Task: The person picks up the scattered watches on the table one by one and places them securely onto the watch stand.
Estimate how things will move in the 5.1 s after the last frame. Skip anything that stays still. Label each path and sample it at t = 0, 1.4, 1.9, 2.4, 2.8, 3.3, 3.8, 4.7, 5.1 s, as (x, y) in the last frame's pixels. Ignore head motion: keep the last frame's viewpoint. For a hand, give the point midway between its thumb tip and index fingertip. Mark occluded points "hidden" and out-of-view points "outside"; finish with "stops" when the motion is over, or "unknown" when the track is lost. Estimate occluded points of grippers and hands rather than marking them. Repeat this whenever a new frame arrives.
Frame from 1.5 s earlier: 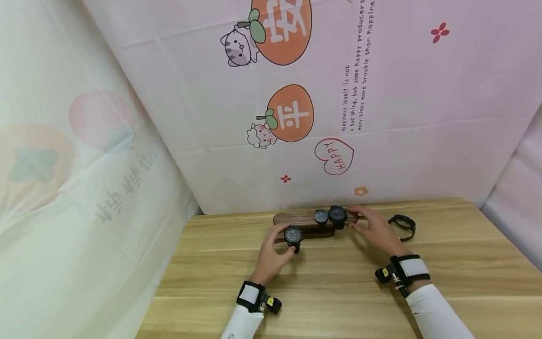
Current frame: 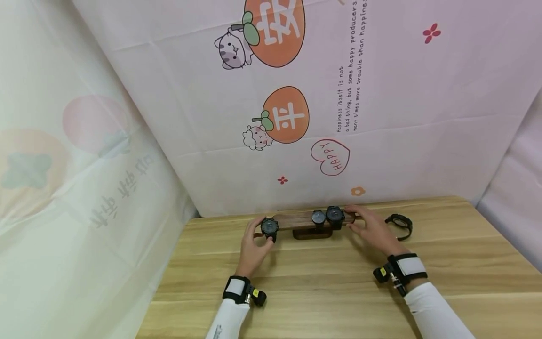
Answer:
black watch with green accents: (269, 227) (273, 223) (277, 222) (280, 221) (285, 221) (289, 221) (293, 220) (300, 219) (302, 219)
left hand: (274, 226) (277, 221) (281, 221) (285, 220) (289, 220) (292, 220) (296, 220) (304, 219) (305, 219)

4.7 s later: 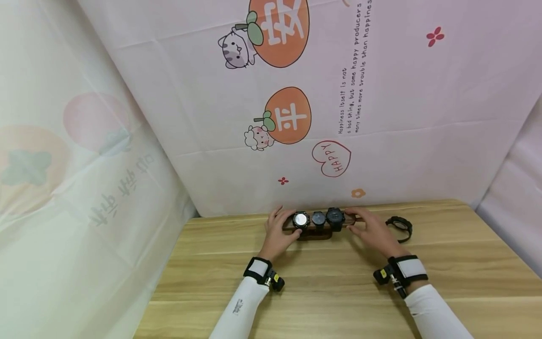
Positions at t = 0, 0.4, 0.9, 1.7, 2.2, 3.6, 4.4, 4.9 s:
left hand: (304, 220) (305, 220) (306, 220) (291, 225) (286, 231) (295, 244) (300, 248) (301, 248)
right hand: (352, 219) (352, 219) (352, 219) (356, 219) (370, 222) (411, 225) (410, 226) (404, 226)

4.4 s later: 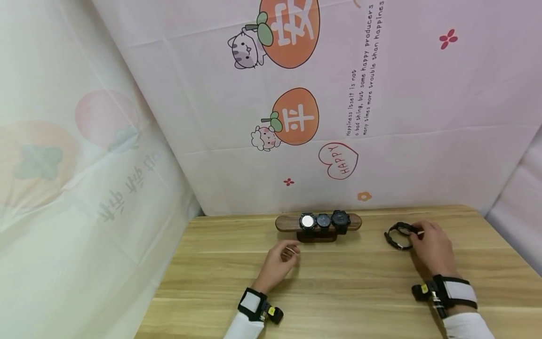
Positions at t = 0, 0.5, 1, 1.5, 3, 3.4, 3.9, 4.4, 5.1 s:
black digital watch: (401, 235) (396, 236) (388, 232) (381, 230) (359, 241) (349, 244) (337, 246) (332, 246) (327, 243)
left hand: (304, 250) (306, 250) (306, 251) (307, 251) (324, 252) (329, 250) (330, 246) stops
right hand: (417, 231) (411, 231) (403, 229) (397, 231) (374, 242) (363, 246) (350, 247) (343, 243) (335, 245)

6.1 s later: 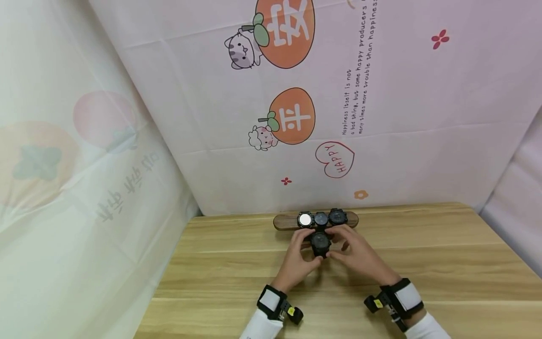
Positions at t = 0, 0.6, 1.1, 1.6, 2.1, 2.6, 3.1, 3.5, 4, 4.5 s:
black digital watch: (320, 244) (320, 246) (320, 245) (320, 247) (318, 245) (317, 246) (311, 246) (300, 244) (284, 241) (275, 239)
left hand: (324, 243) (325, 245) (325, 245) (325, 246) (324, 245) (322, 246) (316, 245) (305, 243) (289, 240) (280, 237)
right hand: (331, 243) (328, 245) (328, 246) (328, 246) (354, 220) stops

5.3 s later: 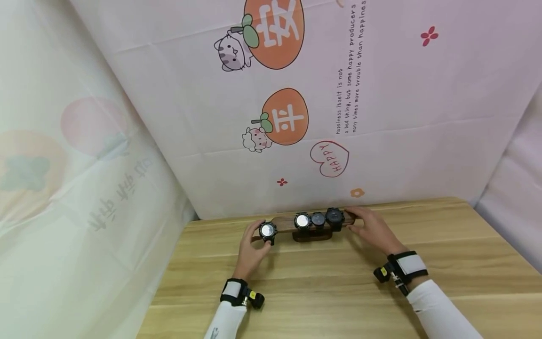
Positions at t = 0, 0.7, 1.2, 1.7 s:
black digital watch: (268, 232) (272, 226) (274, 225) (277, 224)
left hand: (273, 230) (277, 225) (279, 224) (282, 223)

